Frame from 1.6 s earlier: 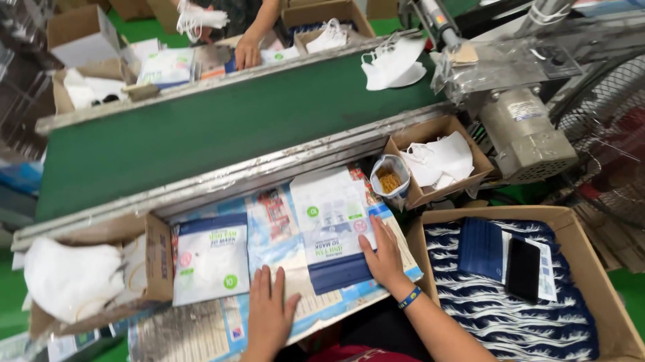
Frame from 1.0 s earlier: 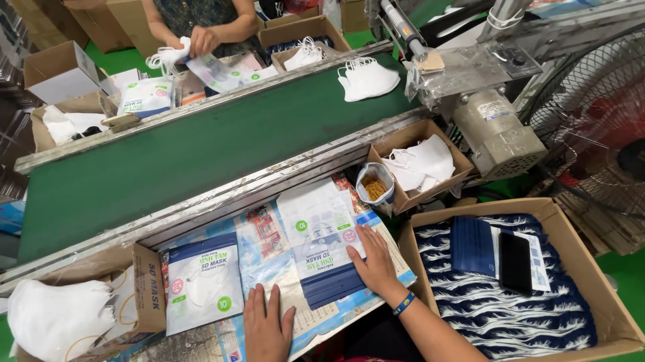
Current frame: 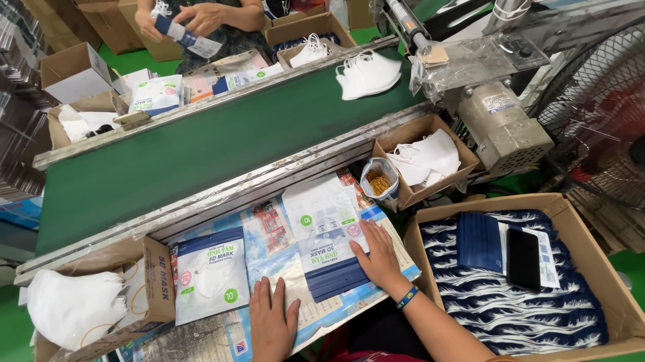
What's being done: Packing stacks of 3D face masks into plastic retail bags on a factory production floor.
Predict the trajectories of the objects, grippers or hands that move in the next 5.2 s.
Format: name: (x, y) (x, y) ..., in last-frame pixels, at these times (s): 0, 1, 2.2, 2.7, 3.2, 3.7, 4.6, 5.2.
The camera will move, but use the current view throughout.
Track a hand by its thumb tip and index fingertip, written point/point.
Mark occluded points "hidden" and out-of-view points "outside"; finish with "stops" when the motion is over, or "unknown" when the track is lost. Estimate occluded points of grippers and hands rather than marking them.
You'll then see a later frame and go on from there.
stack of white masks: (369, 76) (310, 98) (276, 318) (290, 347) outside (373, 361) (317, 331) (299, 326)
white and blue plastic mask bag: (329, 250) (329, 250) (329, 250) (329, 250) (329, 250) (338, 264) (348, 281) (321, 282)
left hand: (296, 302)/(279, 280) (299, 289)/(286, 267) (291, 337)/(247, 286) (291, 338)/(274, 316) outside outside/(371, 345) (317, 320)/(320, 298) (309, 310)/(307, 301)
right hand: (353, 244)/(362, 222) (321, 111)/(331, 102) (298, 327)/(287, 274) (301, 328)/(292, 313) (345, 317)/(337, 303) (359, 293)/(359, 288) (345, 287)/(335, 282) (318, 327)/(302, 299)

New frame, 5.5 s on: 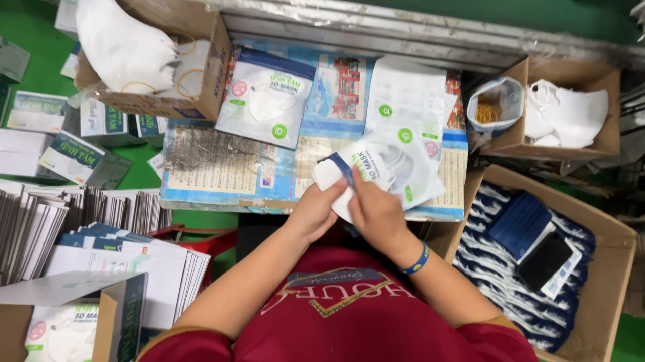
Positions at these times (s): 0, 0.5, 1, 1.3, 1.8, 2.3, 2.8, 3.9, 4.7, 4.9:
white and blue plastic mask bag: (385, 169) (345, 235) (369, 228) (366, 228) (268, 101) (270, 91) stops
left hand: (346, 179)/(353, 166) (364, 254)/(369, 239) (361, 218)/(355, 189) (353, 214)/(339, 211) (295, 98)/(283, 57) (303, 143)/(299, 119) (325, 171)/(323, 157) (322, 174)/(320, 161) (314, 175)/(311, 162) (316, 173)/(313, 161)
right hand: (361, 192)/(360, 163) (348, 258)/(343, 233) (377, 213)/(376, 207) (383, 209)/(383, 209) (315, 103)/(318, 85) (423, 146)/(436, 131) (437, 146)/(449, 135) (428, 148)/(444, 132) (423, 148)/(447, 132) (431, 140)/(452, 119)

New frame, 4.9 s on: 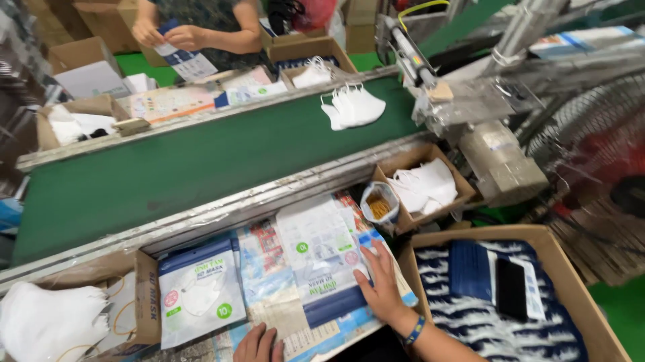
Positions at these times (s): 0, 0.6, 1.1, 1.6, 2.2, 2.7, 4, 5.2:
stack of white masks: (354, 109) (326, 121) (263, 148) (270, 178) outside outside outside hidden
white and blue plastic mask bag: (324, 275) (324, 275) (324, 275) (324, 275) (324, 275) (324, 275) (345, 306) outside
left hand: (279, 343)/(271, 331) (285, 348)/(277, 337) (247, 182)/(227, 181) (269, 195)/(239, 163) outside/(251, 348) outside (307, 341)/(305, 322) outside
right hand: (355, 270)/(362, 246) (326, 135)/(340, 123) (276, 164)/(285, 152) (299, 169)/(292, 162) outside/(273, 352) outside/(309, 361) (337, 331)/(326, 316) outside

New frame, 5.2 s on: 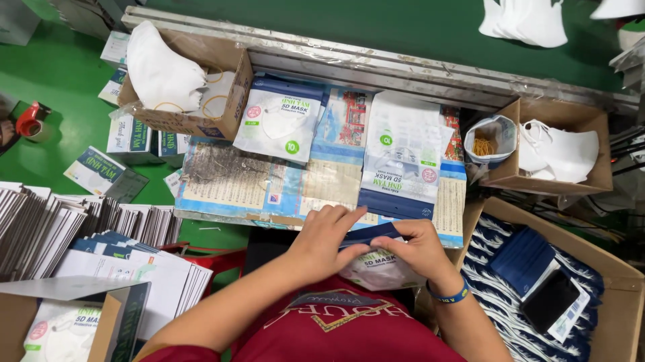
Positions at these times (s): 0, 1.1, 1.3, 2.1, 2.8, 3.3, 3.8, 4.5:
white and blue plastic mask bag: (379, 257) (276, 115) (284, 116) stops
stack of white masks: (524, 22) (524, 22) outside (384, 86) (337, 211) (319, 215) (396, 267) (364, 206)
white and blue plastic mask bag: (402, 171) (402, 171) (402, 171) (402, 171) (402, 171) (402, 171) (407, 172) (409, 186)
left hand: (364, 248)/(359, 223) (312, 112)/(309, 80) (339, 90)/(339, 58) (362, 137)/(348, 71) (322, 217)/(322, 185) (314, 234)/(320, 227) (385, 265)/(388, 251) (361, 200)/(366, 189)
right hand: (376, 245)/(374, 240) (467, 33)/(502, 17) (470, 16)/(495, 5) (384, 140)/(376, 116) (337, 222)/(341, 202) (410, 212)/(410, 199) (412, 200)/(410, 190) (394, 191)/(390, 176)

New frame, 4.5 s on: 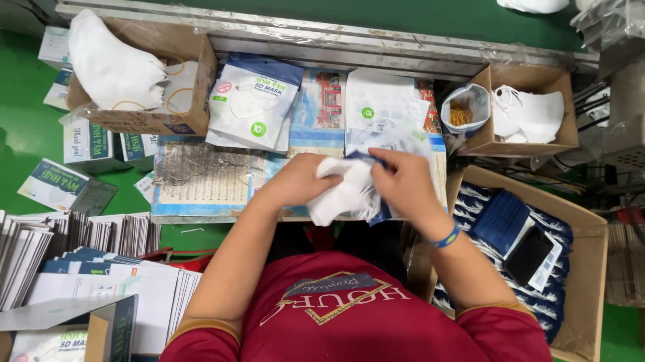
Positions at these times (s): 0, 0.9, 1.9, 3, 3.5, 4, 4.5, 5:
white and blue plastic mask bag: (388, 163) (363, 241) (254, 103) (243, 87) stops
left hand: (341, 183)/(345, 170) (345, 245)/(349, 237) (236, 57)/(249, 38) (319, 185)/(314, 166) (317, 184)/(314, 167) stops
right hand: (373, 170)/(369, 155) (358, 231)/(360, 225) (349, 132)/(348, 107) (403, 153)/(426, 137) (401, 154)/(423, 137) (398, 148)/(419, 130) stops

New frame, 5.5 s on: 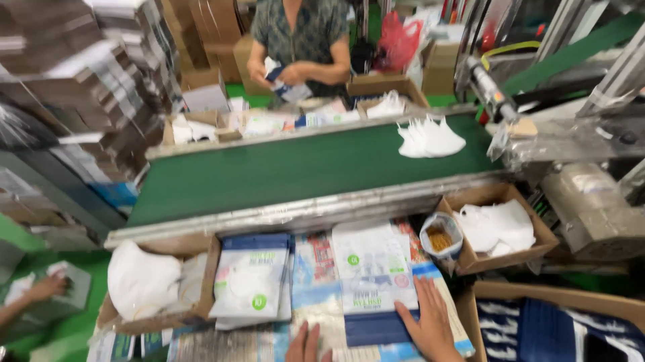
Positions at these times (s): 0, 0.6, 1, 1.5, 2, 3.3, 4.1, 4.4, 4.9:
stack of white masks: (430, 139) (430, 139) (328, 151) (318, 167) (341, 238) outside outside outside outside
white and blue plastic mask bag: (378, 295) (378, 295) (378, 295) (378, 295) (378, 295) (378, 295) (386, 305) (391, 308) (385, 316)
left hand: (327, 348)/(315, 327) outside/(322, 333) (334, 344)/(324, 317) (308, 170)/(280, 169) (338, 251)/(326, 210) outside outside outside/(376, 352) (346, 346)/(348, 338)
right hand: (399, 304)/(417, 278) (418, 173)/(439, 151) (343, 167)/(354, 157) (326, 184)/(334, 171) (368, 252)/(354, 238) outside (389, 328)/(375, 317) (398, 325)/(384, 318) outside/(348, 328)

